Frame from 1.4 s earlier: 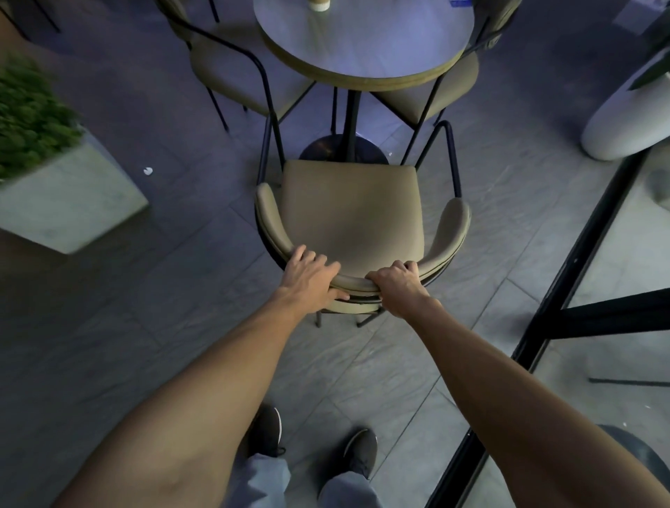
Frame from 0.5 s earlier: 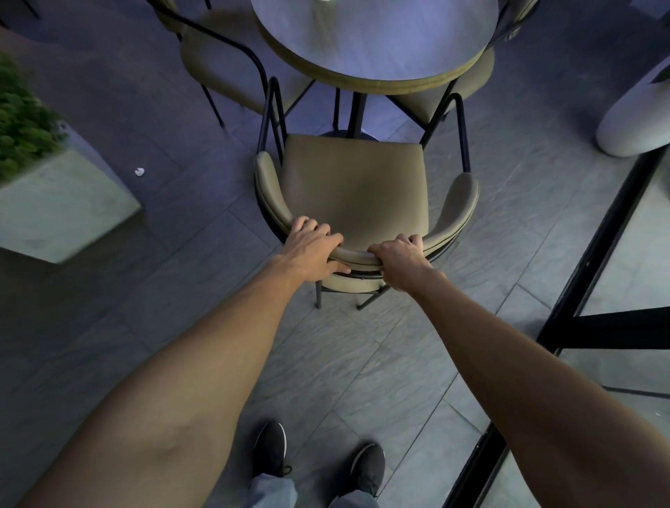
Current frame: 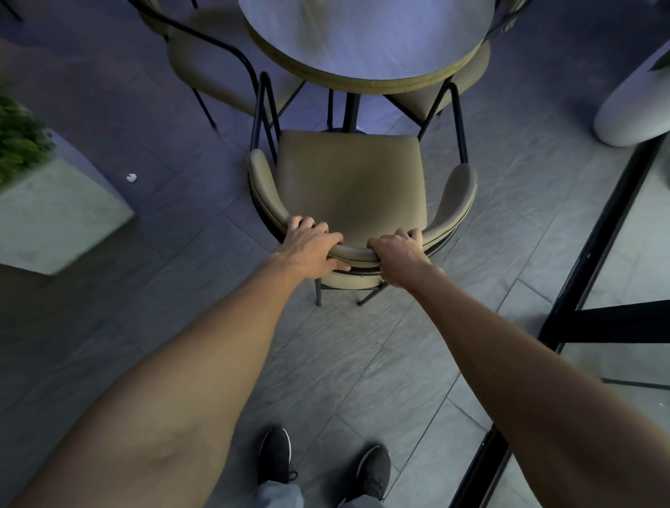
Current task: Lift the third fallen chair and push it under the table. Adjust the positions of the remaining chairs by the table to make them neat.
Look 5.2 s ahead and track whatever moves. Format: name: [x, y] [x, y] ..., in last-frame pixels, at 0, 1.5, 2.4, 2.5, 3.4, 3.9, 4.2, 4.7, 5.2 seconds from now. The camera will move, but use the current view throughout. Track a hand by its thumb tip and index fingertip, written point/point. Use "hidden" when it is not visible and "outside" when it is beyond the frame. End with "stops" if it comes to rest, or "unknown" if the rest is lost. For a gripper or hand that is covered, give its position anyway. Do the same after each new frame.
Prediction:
beige padded armchair with black frame: [353, 195] [422, 164] stops
beige padded armchair with black frame: [457, 80] [457, 80] [457, 80] [457, 80] [457, 80] [457, 80] [457, 80] [457, 80] [419, 52]
left hand: [352, 264]/[340, 243] outside/[650, 10] outside outside outside outside outside outside outside
right hand: [387, 256]/[373, 253] outside outside outside outside outside outside outside outside

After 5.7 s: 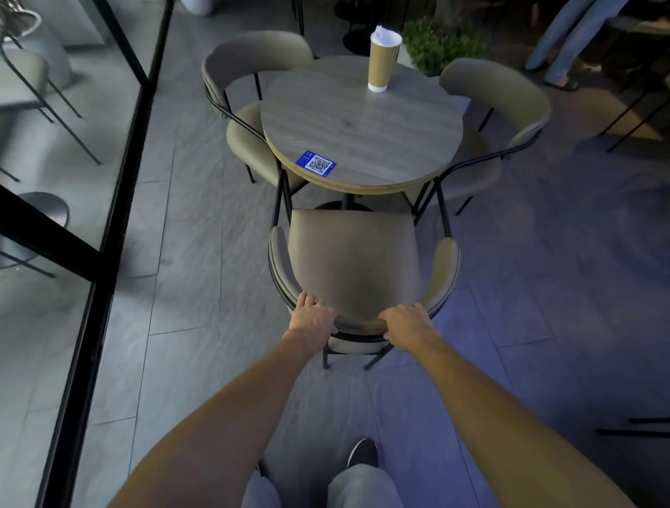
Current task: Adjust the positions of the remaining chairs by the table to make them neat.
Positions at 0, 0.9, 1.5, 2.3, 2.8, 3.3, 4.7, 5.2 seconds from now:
beige padded armchair with black frame: [356, 272] [348, 279] [346, 281] [369, 290] stops
left hand: [334, 325]/[331, 314] [314, 336]/[312, 326] [311, 338]/[310, 327] [352, 320]/[343, 306] [510, 252]/[488, 235] [606, 185]/[577, 174] [553, 62]/[534, 66] [529, 57]/[512, 67]
right hand: [390, 330]/[387, 326] [376, 342]/[371, 340] [378, 345]/[370, 341] [366, 328]/[376, 314] [512, 264]/[518, 245] [612, 197]/[612, 180] [566, 50]/[549, 46] [529, 49]/[509, 49]

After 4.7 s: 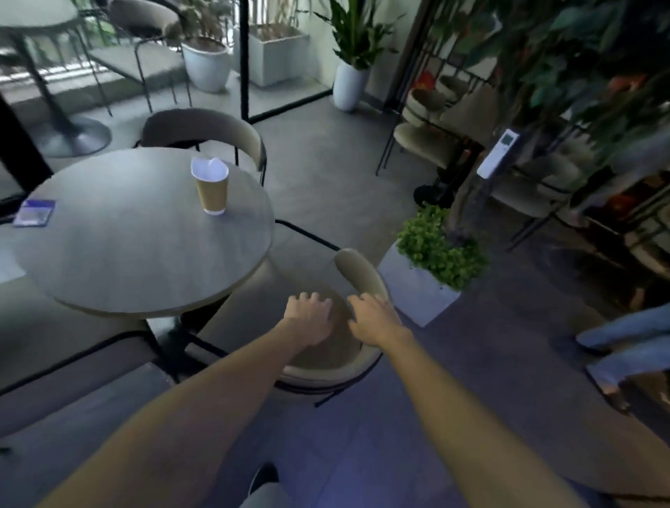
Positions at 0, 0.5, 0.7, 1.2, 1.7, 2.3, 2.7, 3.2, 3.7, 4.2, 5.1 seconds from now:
beige padded armchair with black frame: [298, 314] [298, 314] [298, 314] [298, 314] [312, 322] [310, 325] [308, 326] [307, 326] [305, 327] [309, 326] [305, 191]
left hand: [330, 317]/[323, 305] [335, 292]/[319, 288] [343, 297]/[323, 298] [365, 329]/[345, 334] [391, 346]/[356, 355] [391, 347]/[367, 360] [388, 351]/[366, 358] [388, 352]/[366, 358] [383, 351]/[360, 356] [390, 336]/[368, 349] [373, 214]/[353, 222]
right hand: [351, 317]/[353, 299] [341, 284]/[330, 269] [347, 293]/[334, 280] [372, 322]/[356, 311] [391, 339]/[370, 325] [389, 324]/[375, 327] [387, 328]/[372, 326] [385, 329]/[373, 327] [383, 327]/[371, 327] [389, 327]/[378, 323] [372, 220]/[361, 218]

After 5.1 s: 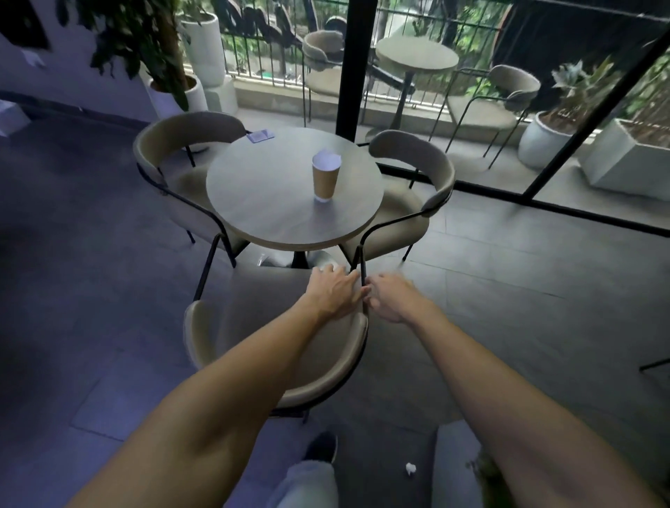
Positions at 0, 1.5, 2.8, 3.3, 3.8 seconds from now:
beige padded armchair with black frame: [403, 199] [403, 199] [396, 192] [394, 190] [397, 186]
left hand: [366, 288]/[350, 279] [429, 139]/[409, 146] [453, 169]/[447, 177] [450, 167]/[445, 175] [451, 160]/[445, 170]
right hand: [367, 296]/[369, 288] [429, 142]/[417, 141] [445, 162]/[439, 170] [442, 161]/[437, 170] [445, 156]/[436, 164]

